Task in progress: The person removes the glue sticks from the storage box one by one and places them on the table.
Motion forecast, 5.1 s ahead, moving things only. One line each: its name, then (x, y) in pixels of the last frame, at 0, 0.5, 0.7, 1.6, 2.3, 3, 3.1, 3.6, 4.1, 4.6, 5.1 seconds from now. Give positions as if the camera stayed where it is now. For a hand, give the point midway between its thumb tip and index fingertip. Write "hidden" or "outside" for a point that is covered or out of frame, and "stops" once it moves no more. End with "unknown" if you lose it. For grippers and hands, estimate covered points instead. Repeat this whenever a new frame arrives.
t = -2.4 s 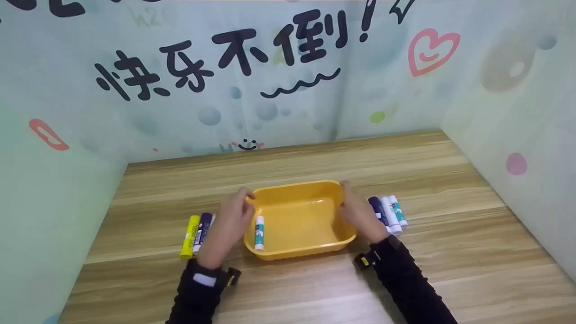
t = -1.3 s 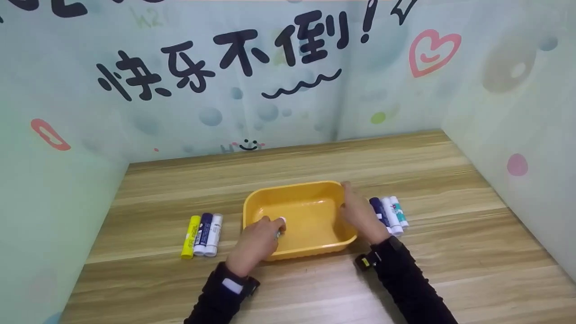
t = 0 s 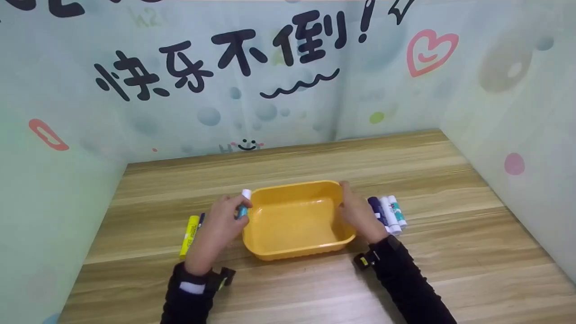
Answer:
yellow plastic storage box: (299, 220) (299, 220) (299, 220) (299, 220) (299, 219) (293, 192) (292, 185) (289, 167) stops
teal and white glue stick: (243, 206) (230, 229) (229, 229) (222, 232) stops
left hand: (249, 206) (231, 224) (229, 227) (243, 232) (269, 248) (273, 212) (274, 207) (276, 197) (273, 193) (274, 194) (280, 198)
right hand: (339, 188) (339, 188) (338, 187) (339, 190) (331, 242) (319, 209) (316, 207) (309, 197) (311, 193) (313, 193) (307, 197)

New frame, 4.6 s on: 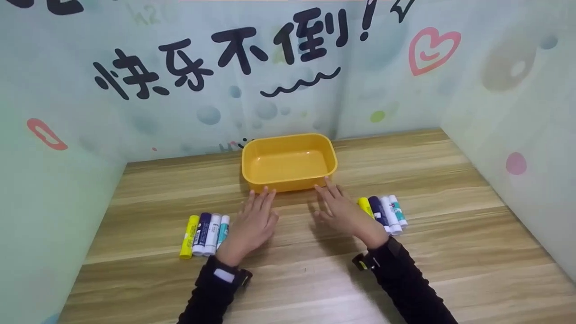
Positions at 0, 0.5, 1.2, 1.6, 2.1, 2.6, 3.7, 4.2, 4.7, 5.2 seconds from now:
left hand: (275, 194) (281, 197) (282, 202) unknown
right hand: (314, 192) (307, 196) stops

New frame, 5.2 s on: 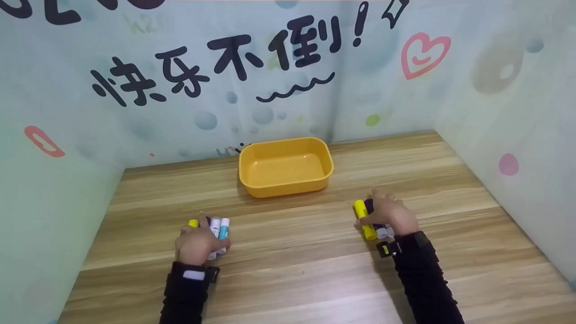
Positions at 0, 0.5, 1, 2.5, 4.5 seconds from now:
teal and white glue stick: (223, 235) (225, 232) (237, 226) hidden hidden
bunch of yellow, navy and white glue sticks: (204, 237) (207, 235) (220, 228) (268, 173) (268, 170)
bunch of yellow, navy, white and teal glue sticks: (378, 219) (372, 218) (363, 207) (330, 173) (303, 161)
left hand: (213, 223) (216, 223) (231, 214) (247, 153) unknown
right hand: (362, 198) (358, 205) (356, 196) (342, 150) (425, 155)

